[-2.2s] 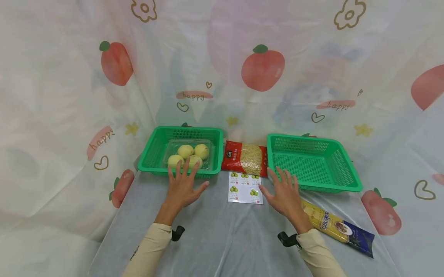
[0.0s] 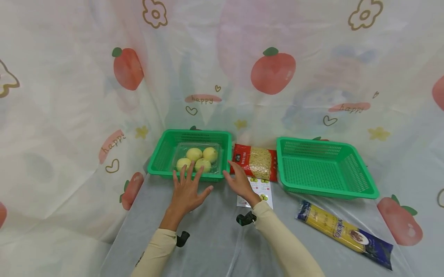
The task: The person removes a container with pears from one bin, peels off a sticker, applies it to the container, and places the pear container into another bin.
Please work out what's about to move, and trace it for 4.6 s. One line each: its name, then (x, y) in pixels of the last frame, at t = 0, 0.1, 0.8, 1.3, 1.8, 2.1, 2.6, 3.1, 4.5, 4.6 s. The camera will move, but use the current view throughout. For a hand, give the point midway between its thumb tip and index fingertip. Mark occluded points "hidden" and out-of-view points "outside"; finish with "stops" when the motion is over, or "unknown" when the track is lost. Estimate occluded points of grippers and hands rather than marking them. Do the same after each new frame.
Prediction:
clear plastic container of pears: (197, 158) (197, 158) (197, 158) (197, 158) (197, 158) (198, 157) (197, 155) (197, 149) (229, 217) (231, 217)
left hand: (208, 178) (206, 177) (191, 156) (183, 149) (178, 148) (178, 154) (180, 151) (176, 148) (204, 214) (206, 213)
right hand: (227, 167) (227, 167) (226, 168) (226, 168) (226, 168) (226, 168) (225, 168) (235, 168) (266, 192) (266, 193)

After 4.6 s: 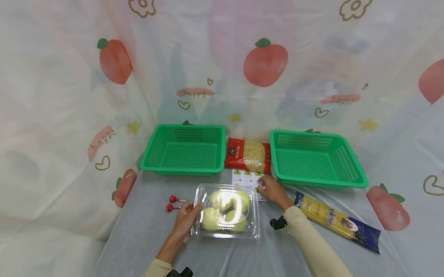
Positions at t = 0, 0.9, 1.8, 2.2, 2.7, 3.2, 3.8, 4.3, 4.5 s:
white pear label sticker: (259, 192) hidden hidden hidden hidden (260, 189) (232, 199) (228, 203) (227, 203)
left hand: (201, 208) (204, 205) (203, 205) (203, 204) (202, 194) (205, 190) (212, 190) (219, 194) (220, 196)
right hand: (260, 186) (261, 190) (260, 189) (260, 188) (261, 187) (262, 182) (236, 191) (230, 195) (230, 195)

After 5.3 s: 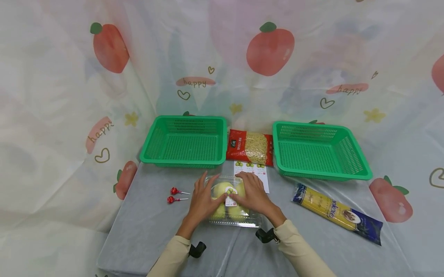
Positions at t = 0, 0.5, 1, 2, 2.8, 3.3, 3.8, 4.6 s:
clear plastic container of pears: (229, 201) (229, 201) (229, 201) (229, 203) (238, 198) (267, 204) (300, 215) (330, 190)
white pear label sticker: (231, 197) (315, 151) stops
left hand: (224, 185) (225, 188) (221, 184) (207, 188) (204, 182) (225, 177) (264, 167) (284, 168)
right hand: (234, 187) (237, 182) (235, 187) (256, 195) (268, 192) (300, 200) (338, 218) (372, 191)

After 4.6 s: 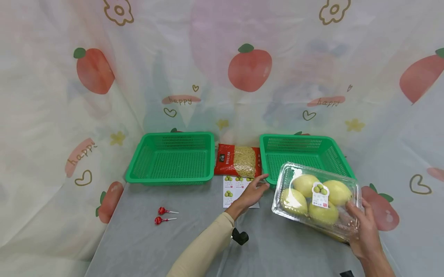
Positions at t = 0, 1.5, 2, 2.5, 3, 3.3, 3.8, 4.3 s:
clear plastic container of pears: (316, 200) (295, 164) stops
right hand: (355, 199) (325, 158) (331, 163) (333, 164) (333, 168) stops

